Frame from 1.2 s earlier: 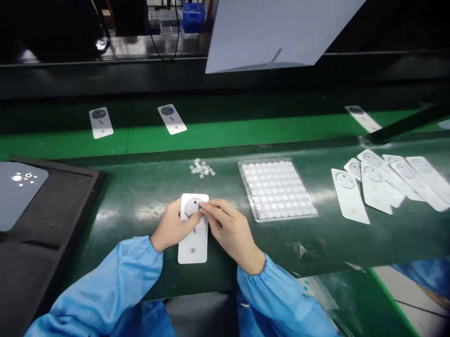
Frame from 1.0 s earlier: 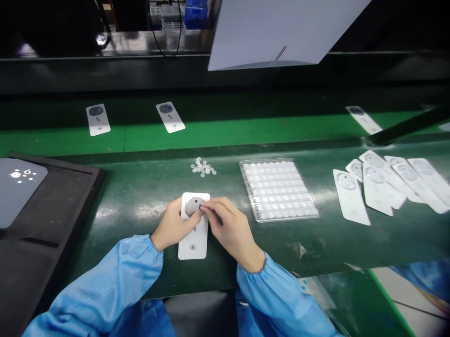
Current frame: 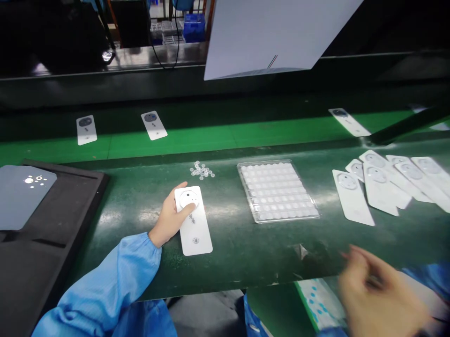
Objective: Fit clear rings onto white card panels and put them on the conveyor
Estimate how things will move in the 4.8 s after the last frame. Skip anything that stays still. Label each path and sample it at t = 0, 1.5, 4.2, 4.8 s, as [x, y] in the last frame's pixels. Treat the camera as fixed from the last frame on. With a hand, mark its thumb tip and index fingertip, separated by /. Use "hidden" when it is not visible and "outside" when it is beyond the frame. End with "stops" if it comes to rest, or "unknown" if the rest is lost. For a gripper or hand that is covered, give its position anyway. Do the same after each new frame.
white card panel: [193, 220] [193, 227] [173, 129] [173, 129]
white card panel: [349, 122] [349, 122] hidden [178, 226]
left hand: [197, 204]/[185, 185] [200, 210]/[204, 208] unknown
right hand: [340, 253]/[331, 238] [200, 206]/[202, 211] [186, 166]/[184, 164] [183, 229]/[178, 226]

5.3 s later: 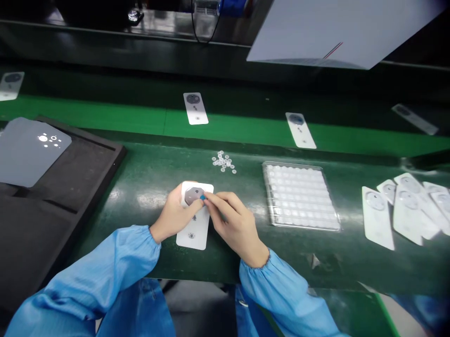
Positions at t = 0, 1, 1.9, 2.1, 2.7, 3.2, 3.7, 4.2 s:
white card panel: [194, 215] [195, 212] [195, 210] [194, 210] [202, 220] [203, 227] [199, 221] [198, 217]
small clear ring: hidden hidden [235, 180] [231, 216] [234, 232] [221, 224] [219, 219] [217, 209]
left hand: [203, 200]/[202, 192] [204, 198]/[200, 184] [205, 196]/[192, 174] [204, 196]/[186, 170] [218, 218]/[223, 210] [222, 229]/[227, 224] [222, 223]/[220, 217] [216, 216]/[212, 196]
right hand: [211, 204]/[202, 196] [270, 211]/[265, 217] [238, 184]/[230, 182] [234, 234]/[230, 218] [232, 236]/[234, 244] [221, 226]/[226, 235] [223, 221]/[218, 227] [215, 209]/[216, 214]

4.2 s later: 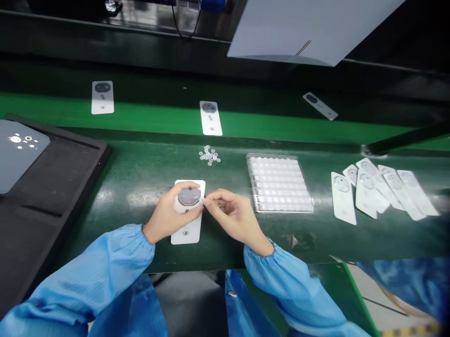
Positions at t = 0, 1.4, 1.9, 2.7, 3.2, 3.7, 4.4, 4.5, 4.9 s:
white card panel: [188, 212] [188, 214] [186, 211] [194, 107] stops
white card panel: [211, 118] [211, 118] [211, 118] [166, 104] [189, 86] [184, 211] [181, 215] stops
small clear ring: [204, 201] [195, 196] [193, 194] hidden hidden hidden hidden hidden hidden
left hand: [204, 209]/[199, 189] [192, 201]/[182, 167] [197, 197]/[186, 173] [193, 89]/[174, 81] [197, 98]/[186, 93] [193, 192]/[187, 177] [191, 198]/[189, 183] [190, 199]/[190, 182] [189, 202]/[187, 177]
right hand: [202, 202]/[204, 207] [196, 198]/[198, 203] [197, 196]/[193, 193] [200, 124]/[204, 114] [228, 155]/[223, 147] [189, 210]/[186, 220] [196, 197]/[188, 194] [196, 196]/[189, 195] [195, 192]/[193, 198]

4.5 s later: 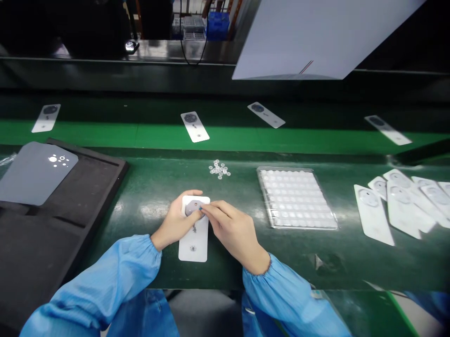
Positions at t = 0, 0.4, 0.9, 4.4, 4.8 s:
white card panel: [194, 228] [195, 228] [197, 232] [389, 216] [389, 216]
white card panel: [266, 114] [266, 114] [266, 114] [202, 100] [215, 181]
left hand: [203, 213]/[202, 195] [202, 215]/[199, 191] [208, 218]/[201, 191] [211, 100]/[197, 78] [221, 165]/[214, 163]

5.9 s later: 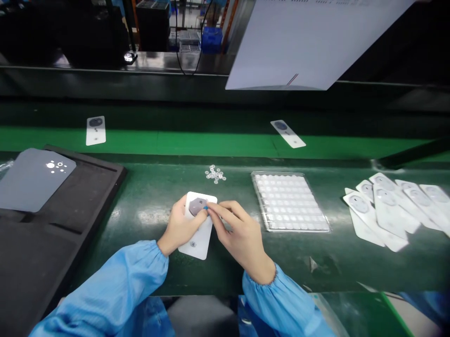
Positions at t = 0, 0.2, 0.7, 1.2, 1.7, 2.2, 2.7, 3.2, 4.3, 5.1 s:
white card panel: [198, 226] [199, 226] [201, 225] [195, 223] [196, 220] [197, 217] [189, 211] [206, 232] [206, 235] [202, 237]
small clear ring: hidden hidden hidden hidden [222, 180] [222, 191] [221, 206] [221, 226] [218, 217] [216, 216]
left hand: [210, 210]/[206, 206] [209, 211]/[207, 206] [208, 212]/[207, 204] [209, 205]/[202, 200] [209, 204]/[203, 199] [203, 199]/[182, 179] [204, 202]/[201, 192] [219, 232]/[224, 221] [218, 228]/[196, 185] [217, 220]/[206, 196]
right hand: [213, 212]/[205, 206] [214, 210]/[207, 208] [216, 202]/[213, 207] [357, 311]/[368, 325] [225, 179]/[224, 180] [224, 252]/[215, 237] [232, 274]/[226, 272] [224, 227]/[220, 232] [220, 219]/[217, 224] [220, 218]/[213, 219]

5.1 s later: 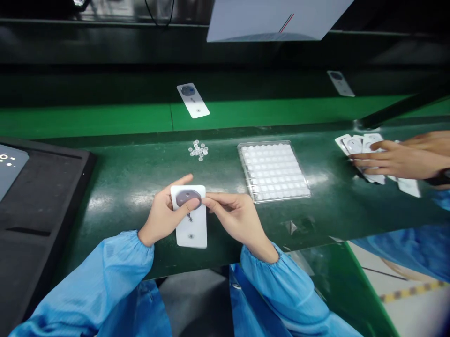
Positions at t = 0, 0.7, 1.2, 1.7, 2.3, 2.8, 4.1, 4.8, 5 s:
white card panel: [190, 216] [86, 108] stops
white card panel: [193, 100] [193, 100] [186, 71] [186, 203] [179, 210] [194, 210] [183, 212] [193, 203] [193, 202]
right hand: [203, 200]/[197, 200] [218, 191]/[203, 199] [222, 188]/[206, 193] [196, 210]/[190, 223] [206, 205]/[195, 199] [179, 202]/[172, 192] unknown

